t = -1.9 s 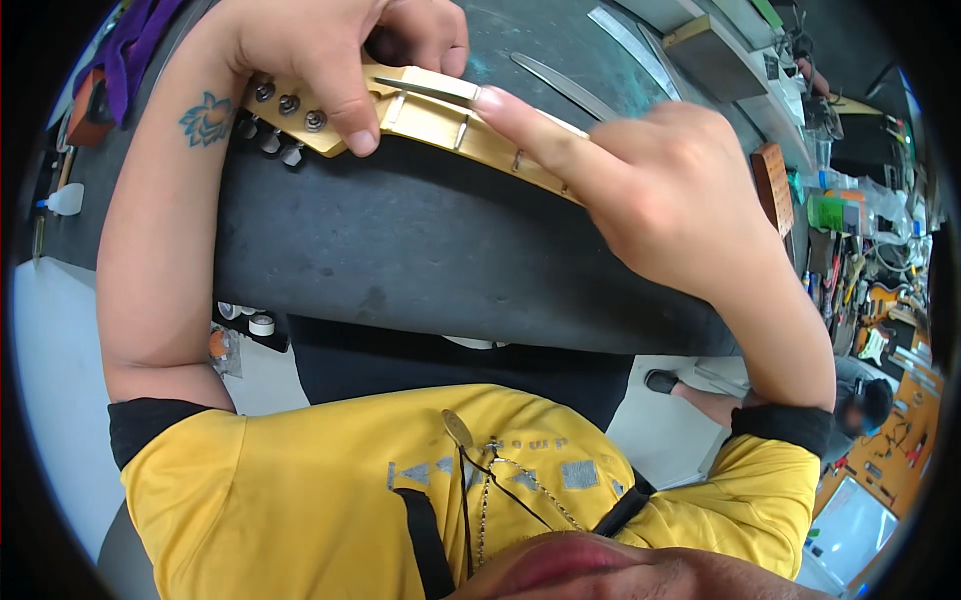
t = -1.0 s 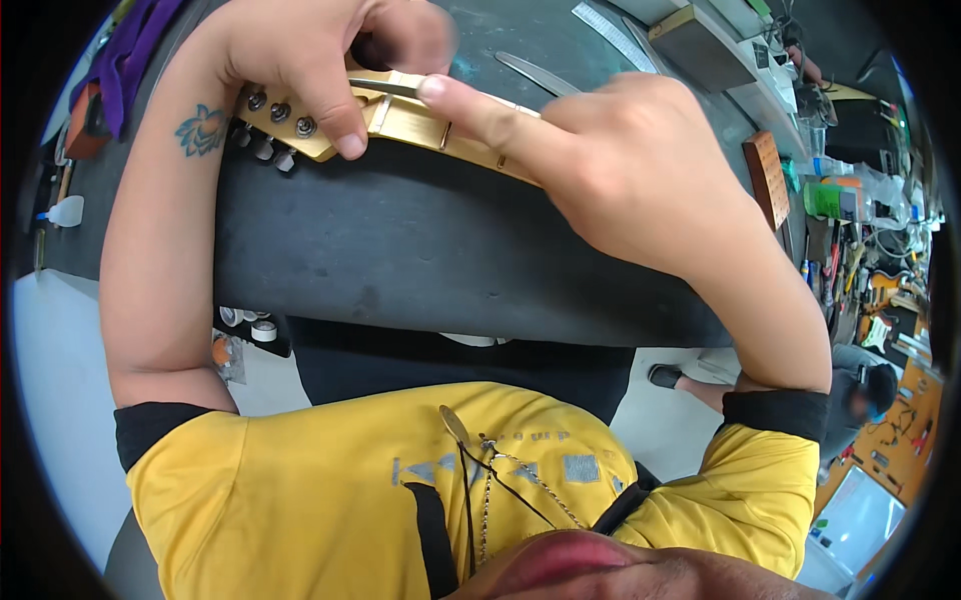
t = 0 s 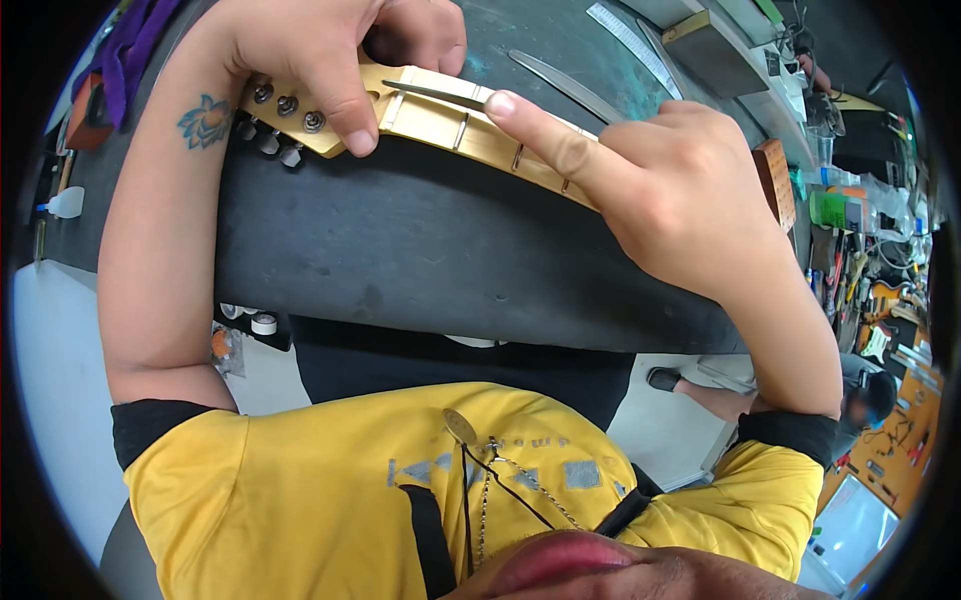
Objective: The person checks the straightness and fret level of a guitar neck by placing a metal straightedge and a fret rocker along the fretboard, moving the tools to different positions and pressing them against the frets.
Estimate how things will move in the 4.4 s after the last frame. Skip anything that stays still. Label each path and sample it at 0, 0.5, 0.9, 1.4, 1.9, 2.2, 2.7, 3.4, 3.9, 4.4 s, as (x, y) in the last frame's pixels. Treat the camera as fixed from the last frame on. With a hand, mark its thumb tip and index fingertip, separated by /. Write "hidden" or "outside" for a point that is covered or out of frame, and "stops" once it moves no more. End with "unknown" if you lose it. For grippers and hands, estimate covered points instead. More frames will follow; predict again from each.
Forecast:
maple guitar neck: (510, 147) (507, 151) (513, 151) (526, 158) (527, 153) (543, 151) (550, 141) (540, 140) (532, 108) (526, 112)
yellow-handled nut file: (468, 103) (443, 97) (469, 105) (706, 101) (717, 120) (719, 127) stops
short steel ruler: (637, 46) (637, 46) (637, 46) (637, 46) (637, 46) (637, 46) (637, 46) (615, 40) (531, 20) (513, 43)
left hand: (355, 151)/(401, 108) (355, 162)/(403, 114) (360, 160)/(411, 111) (356, 165)/(408, 109) (354, 163)/(407, 105) (349, 154)/(402, 101) (363, 142)/(416, 92) (363, 129)/(408, 77) (387, 108)/(420, 74) (342, 91)/(413, 21)
right hand: (594, 169)/(486, 100) (585, 166)/(479, 98) (591, 176)/(491, 106) (735, 152)/(727, 119) (743, 148)/(748, 133) (680, 101)/(687, 88) (637, 57)/(657, 64) (634, 48)/(631, 22) (574, 42)/outside (536, 54)/(501, 7)

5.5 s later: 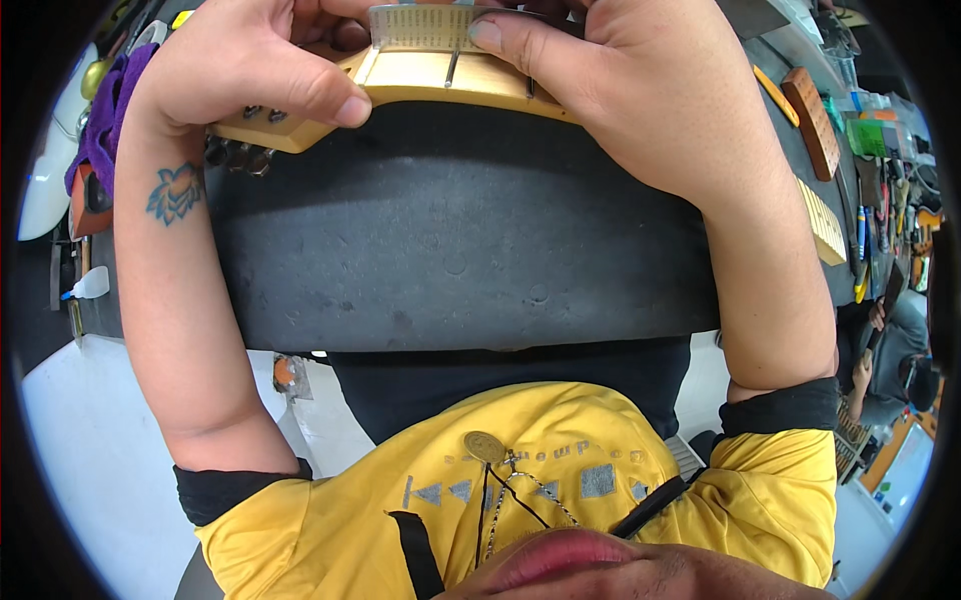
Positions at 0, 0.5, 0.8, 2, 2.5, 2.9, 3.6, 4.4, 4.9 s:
maple guitar neck: (518, 87) (526, 86) (536, 84) (611, 136) (604, 139) (604, 130) (547, 126) (533, 125) (521, 126)
yellow-handled nut file: (739, 65) (739, 65) (739, 65) (739, 65) (739, 65) (729, 55) (454, 76) (442, 81) (400, 84)
short steel ruler: (463, 28) (456, 34) (478, 29) (556, 16) stops
left hand: (353, 119)/(396, 72) (350, 118)/(401, 69) (358, 117)/(392, 71) (345, 162)/(376, 88) (342, 168)/(376, 88) (365, 164)/(384, 83) (368, 166)/(392, 85) (365, 167)/(391, 92) (366, 165)/(394, 104)
right hand: (498, 37)/outside (480, 38)/(432, 13) (511, 9)/outside (781, 64)/(767, 58) (803, 80)/(796, 71) (753, 79)/(758, 70) (642, 122)/(480, 53) (618, 114)/(461, 63) (590, 115)/(432, 67)

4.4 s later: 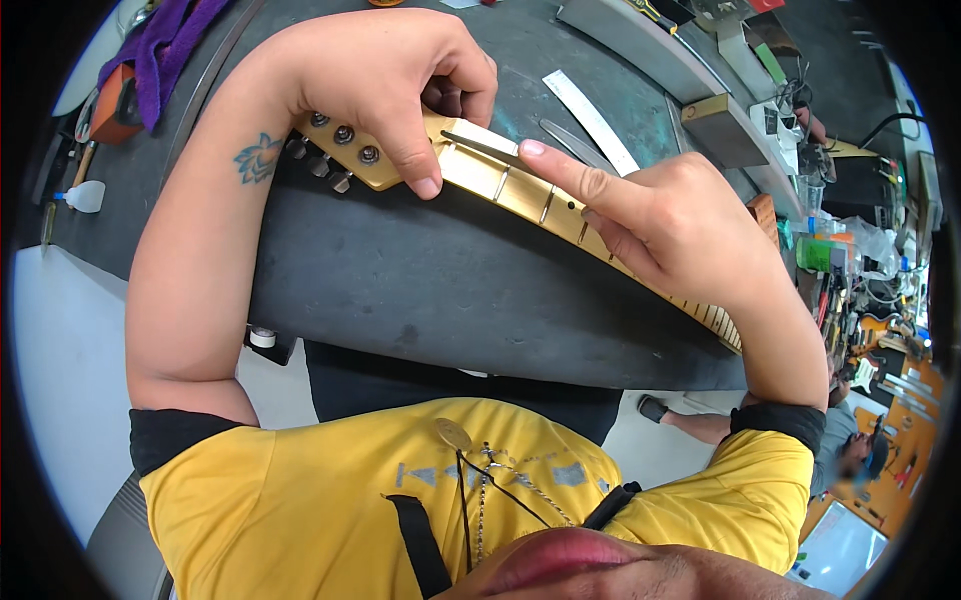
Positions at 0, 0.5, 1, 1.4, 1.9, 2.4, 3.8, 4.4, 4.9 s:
yellow-handled nut file: (508, 157) (475, 145) (509, 156) (467, 142) (475, 146) (506, 157) (501, 156) (487, 147) (492, 154)
right hand: (615, 217)/(526, 149) (594, 211)/(505, 144) (592, 219)/(507, 148) (592, 213)/(500, 145) (594, 216)/(501, 145) (602, 221)/(515, 151) (599, 221)/(513, 152) (589, 217)/(502, 143) (586, 216)/(501, 148)

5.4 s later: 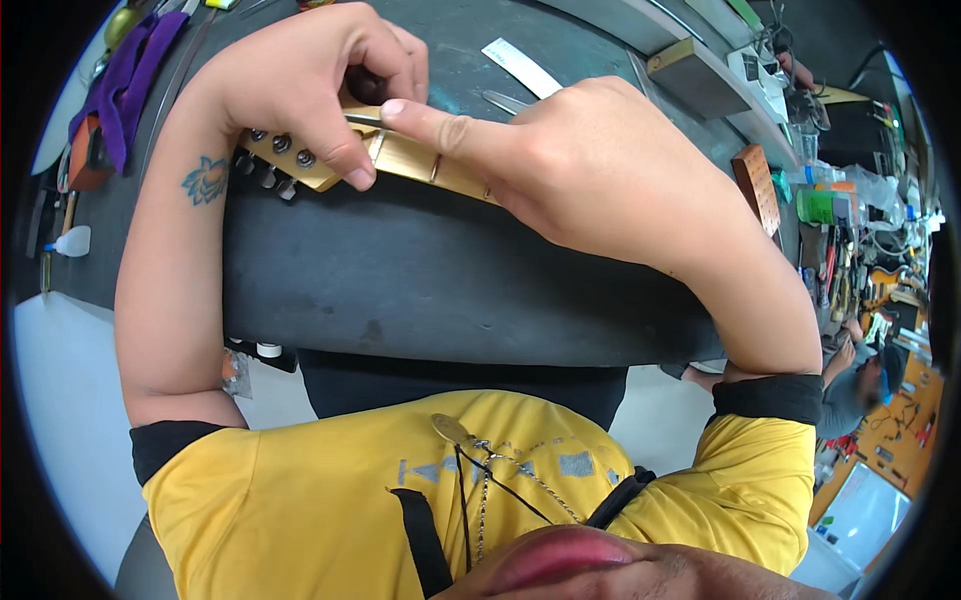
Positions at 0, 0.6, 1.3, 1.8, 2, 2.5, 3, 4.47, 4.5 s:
maple guitar neck: (480, 180) (519, 180) (522, 152) (518, 148) (515, 150) (512, 147) (511, 147) (503, 129) (508, 128)
yellow-handled nut file: (375, 123) (594, 63) stops
short steel ruler: (532, 73) (543, 84) (493, 77) (485, 90) (482, 92) (484, 93) (481, 92) hidden hidden
left hand: (350, 193)/(386, 133) (360, 178)/(396, 132) (367, 152)/(384, 107) (358, 151)/(388, 111) (358, 150)/(389, 110) (357, 150)/(391, 107) (360, 152)/(393, 107) (367, 140)/(407, 99) (367, 137)/(409, 97)
right hand: (526, 175)/(412, 124) (580, 112)/(596, 94) (545, 88)/(528, 59) (521, 105)/(510, 92) (522, 106)/(511, 96) (539, 110)/(522, 101) (535, 114)/(518, 104) (524, 115)/(510, 104) (520, 119)/(508, 106)

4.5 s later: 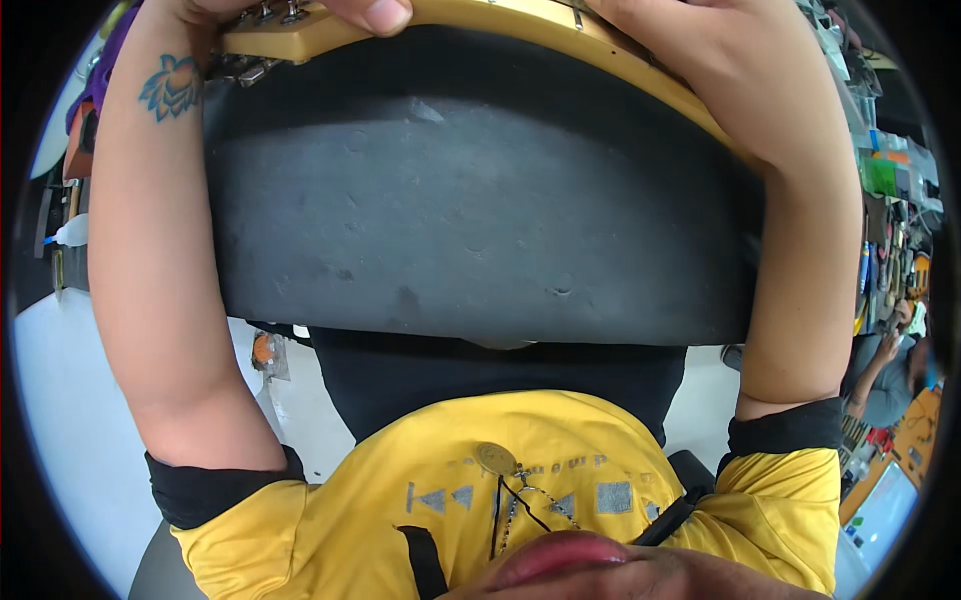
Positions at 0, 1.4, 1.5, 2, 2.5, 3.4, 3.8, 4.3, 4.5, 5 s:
maple guitar neck: (563, 30) (615, 107) (644, 103) (583, 74) (575, 77) (573, 68) (562, 92) (557, 92) stops
yellow-handled nut file: outside outside (661, 7) (570, 19) (495, 41) (489, 49) (481, 56) (464, 51) (447, 46) (430, 48)
left hand: (378, 46)/(432, 6) (353, 95)/(393, 30) (375, 83)/(418, 14) (389, 94)/(424, 27) (393, 95)/(436, 28) (390, 83)/(437, 21) (378, 101)/(434, 26) (384, 100)/(439, 28) (379, 101)/(436, 29) (377, 100)/(437, 26)
right hand: outside (742, 16)/outside (706, 23)/(708, 3) (686, 75)/outside (655, 83)/outside (666, 93)/outside (647, 102)/(507, 9) (641, 97)/(497, 5) (638, 94)/(493, 2) (632, 97)/(485, 8)

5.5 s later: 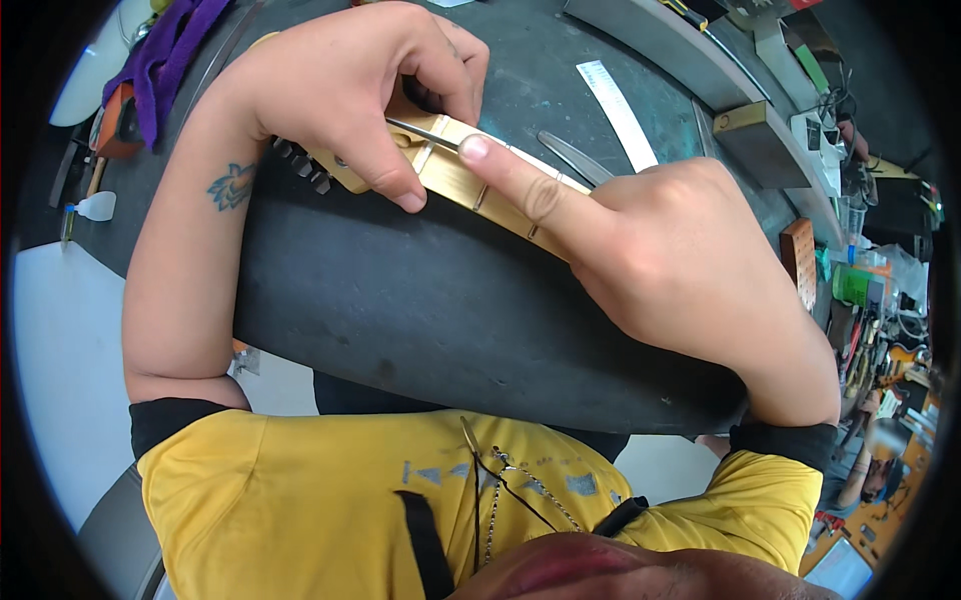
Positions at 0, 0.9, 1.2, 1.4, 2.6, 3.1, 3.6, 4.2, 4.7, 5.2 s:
maple guitar neck: (535, 228) (537, 230) (541, 231) (532, 232) (526, 224) (525, 227) (515, 225) (590, 222) (575, 205) (585, 184)
yellow-handled nut file: (451, 145) (481, 164) (484, 157) (481, 165) (447, 144) (442, 145) (427, 137) (715, 108) (641, 76) (641, 76)
short steel ruler: (622, 117) (622, 117) (622, 117) (622, 117) (622, 117) (622, 117) (622, 117) (622, 117) (622, 119) (580, 108)
left hand: (397, 207)/(454, 144) (399, 208)/(462, 143) (394, 206)/(459, 141) (393, 212)/(456, 144) (393, 210)/(453, 142) (388, 209)/(451, 145) (385, 210)/(447, 146) (406, 190)/(454, 141) (416, 184)/(444, 117) (435, 165)/(432, 104)
right hand: (598, 243)/(494, 158) (599, 242)/(502, 165) (600, 245)/(503, 163) (605, 249)/(504, 167) (602, 240)/(489, 155) (598, 245)/(492, 159) (586, 240)/(482, 162) (715, 155)/(704, 106) (641, 160)/(664, 141) (626, 127)/(612, 103)

